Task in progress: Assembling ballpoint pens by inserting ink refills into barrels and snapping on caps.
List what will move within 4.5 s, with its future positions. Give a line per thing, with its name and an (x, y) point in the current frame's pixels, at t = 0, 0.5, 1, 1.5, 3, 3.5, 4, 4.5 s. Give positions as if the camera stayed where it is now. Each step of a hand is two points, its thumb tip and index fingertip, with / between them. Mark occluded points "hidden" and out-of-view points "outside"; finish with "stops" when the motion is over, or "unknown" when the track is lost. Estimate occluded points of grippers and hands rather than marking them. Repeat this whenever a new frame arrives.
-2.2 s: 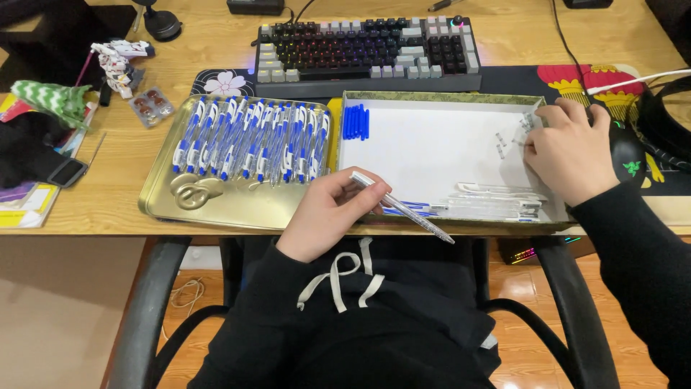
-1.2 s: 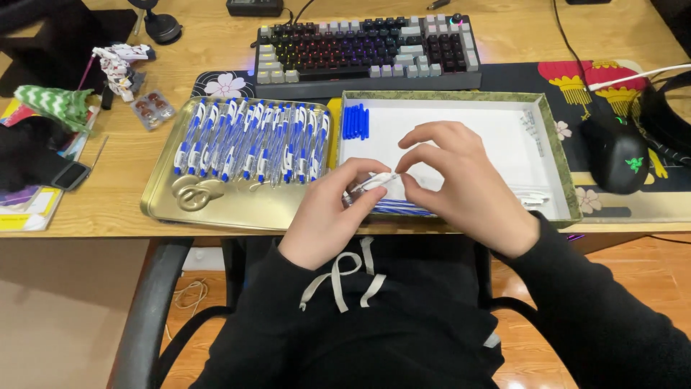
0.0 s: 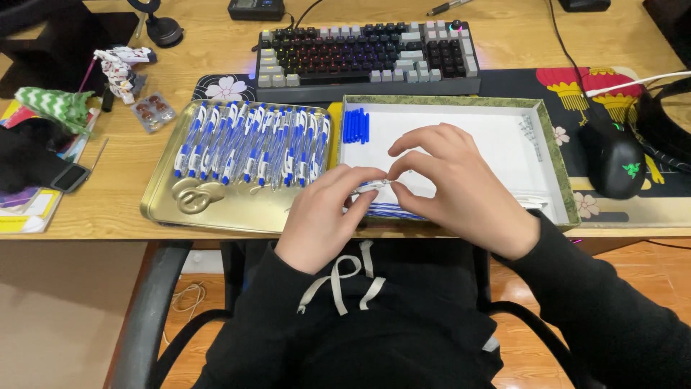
clear pen barrel with white clip: (362, 189) (343, 180) (343, 179) (344, 182) (330, 179) stops
thin blue ink refill: hidden hidden hidden (393, 213) (380, 171) (388, 139) (383, 143) (380, 148)
left hand: (373, 192)/(385, 178) (362, 173)/(363, 158) (358, 176)/(359, 163) (359, 180)/(363, 165) (349, 175)/(351, 171) (349, 171)/(351, 161) (349, 169)/(355, 157) (348, 168)/(356, 157)
right hand: (391, 187)/(394, 183) (387, 170)/(376, 154) (366, 212)/(367, 206) (371, 214)/(371, 207) (391, 167)/(381, 168) (431, 111)/(415, 113) (429, 111)/(414, 116) (419, 122)/(405, 126)

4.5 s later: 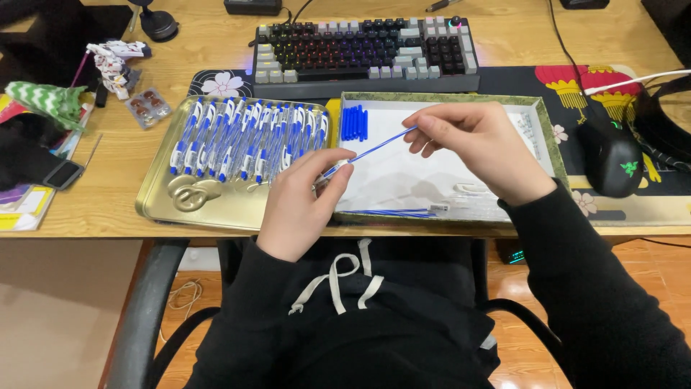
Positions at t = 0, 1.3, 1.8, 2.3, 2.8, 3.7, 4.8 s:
clear pen barrel with white clip: (326, 176) (331, 181) (332, 181) (334, 182) (334, 179) (338, 186) (345, 189)
blue pen cap plunger: hidden (365, 122) (389, 126) (412, 130) (408, 143) (376, 157) (384, 162)
left hand: (347, 165)/(355, 154) (351, 171)/(352, 167) (352, 174)/(353, 169) (353, 174)/(354, 170) (353, 169)/(361, 157) (362, 174)/(369, 162) (371, 176)/(374, 169)
right hand: (420, 120)/(405, 124) (367, 137)/(364, 116) (375, 130)/(384, 129) (415, 138)/(414, 129) (393, 113)/(382, 110) (386, 138)/(396, 135) (392, 156)/(391, 149)

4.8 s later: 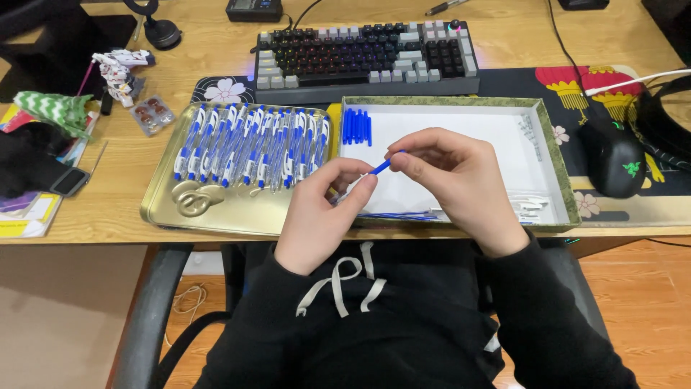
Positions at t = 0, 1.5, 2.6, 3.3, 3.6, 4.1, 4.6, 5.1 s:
clear pen barrel with white clip: (345, 193) (357, 191) (371, 200) (375, 202) (374, 204) (387, 198) (380, 192) (206, 136)
blue pen cap plunger: (383, 166) (397, 171) (417, 188) (425, 191) (426, 188) (428, 184) (419, 173) (258, 128)
left hand: (371, 181)/(375, 174) (372, 190)/(375, 170) (379, 200)/(383, 191) (383, 202)/(391, 187) (389, 207)/(393, 189) (387, 196)/(395, 185) (388, 190)/(391, 177) (210, 145)/(201, 126)
right hand: (391, 161)/(390, 154) (400, 175)/(390, 166) (424, 173)/(381, 183) (435, 169)/(386, 188) (424, 175)/(389, 193) (445, 163)/(382, 182) (448, 159)/(394, 157) (449, 156)/(408, 150)

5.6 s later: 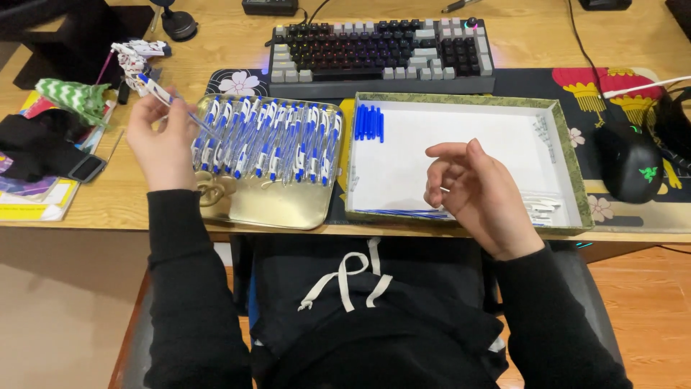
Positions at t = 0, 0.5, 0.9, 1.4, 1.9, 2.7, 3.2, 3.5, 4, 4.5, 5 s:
clear pen barrel with white clip: (173, 105) (203, 121) (204, 120) (205, 120) (203, 123) (193, 135) stops
clear pen barrel with white clip: hidden hidden hidden (496, 199) (499, 200) (383, 170) (374, 174) (379, 176) (379, 176) (379, 178) (378, 182)
left hand: (178, 101)/(168, 89) (208, 132)/(200, 131) (223, 138)/(218, 133) (216, 140)/(214, 137) (209, 138)/(208, 139) (397, 174)/(394, 144) (382, 173)/(385, 166) (385, 177)/(390, 169) (387, 179)/(393, 177) (387, 180)/(395, 178) (393, 182)/(396, 176)
right hand: (476, 143)/(428, 151) (463, 147)/(421, 155) (456, 152)/(419, 157) (471, 135)/(462, 132) (465, 193)/(469, 195) (397, 146)/(398, 139) (463, 113)/(472, 122) (498, 135)/(510, 133) (541, 150)/(537, 157) (531, 147)/(527, 145) (491, 157)/(490, 155)

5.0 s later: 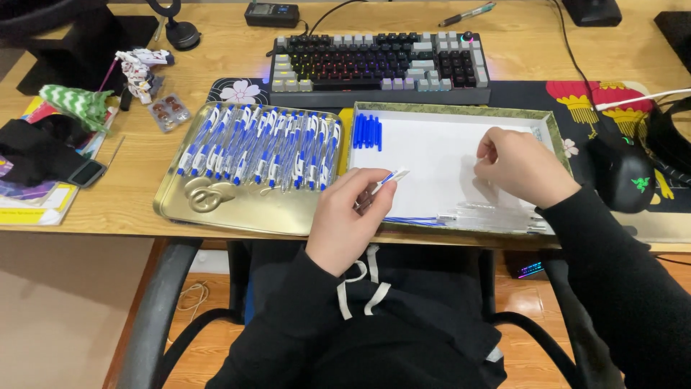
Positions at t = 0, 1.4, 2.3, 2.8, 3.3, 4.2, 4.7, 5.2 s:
clear pen barrel with white clip: (377, 188) (360, 190) (351, 181) (354, 183) (351, 185) (352, 186) (346, 182) (343, 183)
small metal spring: (478, 161) (390, 172) hidden hidden hidden hidden hidden hidden
thin blue ink refill: hidden hidden (393, 221) (393, 182) (408, 176) (417, 154) hidden hidden
left hand: (391, 188)/(394, 182) (384, 183)/(388, 176) (369, 170)/(369, 170) (379, 185)/(375, 173) (371, 182)/(369, 178) (373, 183)/(379, 172) (363, 174)/(366, 166) (360, 175)/(363, 168)
right hand: (487, 165)/(487, 164) (397, 175)/(395, 163) (389, 220)/(390, 220) (391, 186)/(387, 187) (420, 175)/(409, 172) (450, 134)/(433, 140) (382, 154)/(374, 143) (379, 163)/(374, 150)

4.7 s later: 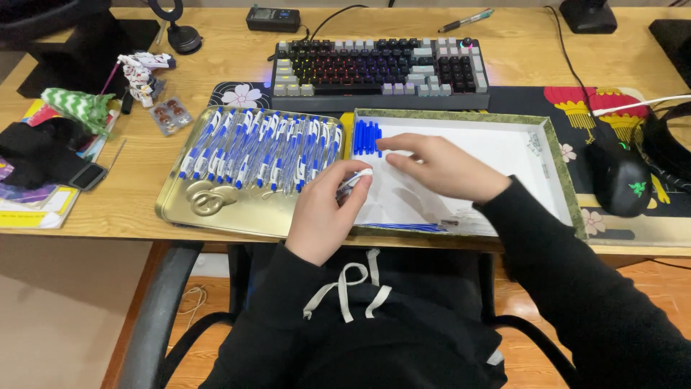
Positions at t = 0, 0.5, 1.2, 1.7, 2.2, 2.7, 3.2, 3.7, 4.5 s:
blue pen cap plunger: (380, 143) (379, 136) (384, 145) (394, 147) (394, 134) (374, 167) (396, 166) (383, 169) (371, 166)
right hand: (385, 156)/(377, 145) (381, 165)/(375, 152) (391, 144)/(389, 143) (398, 144)/(392, 139) (399, 146)/(392, 131) (385, 174)/(374, 164) (387, 180)/(376, 164) (393, 169)/(383, 160) (410, 167)/(395, 139)

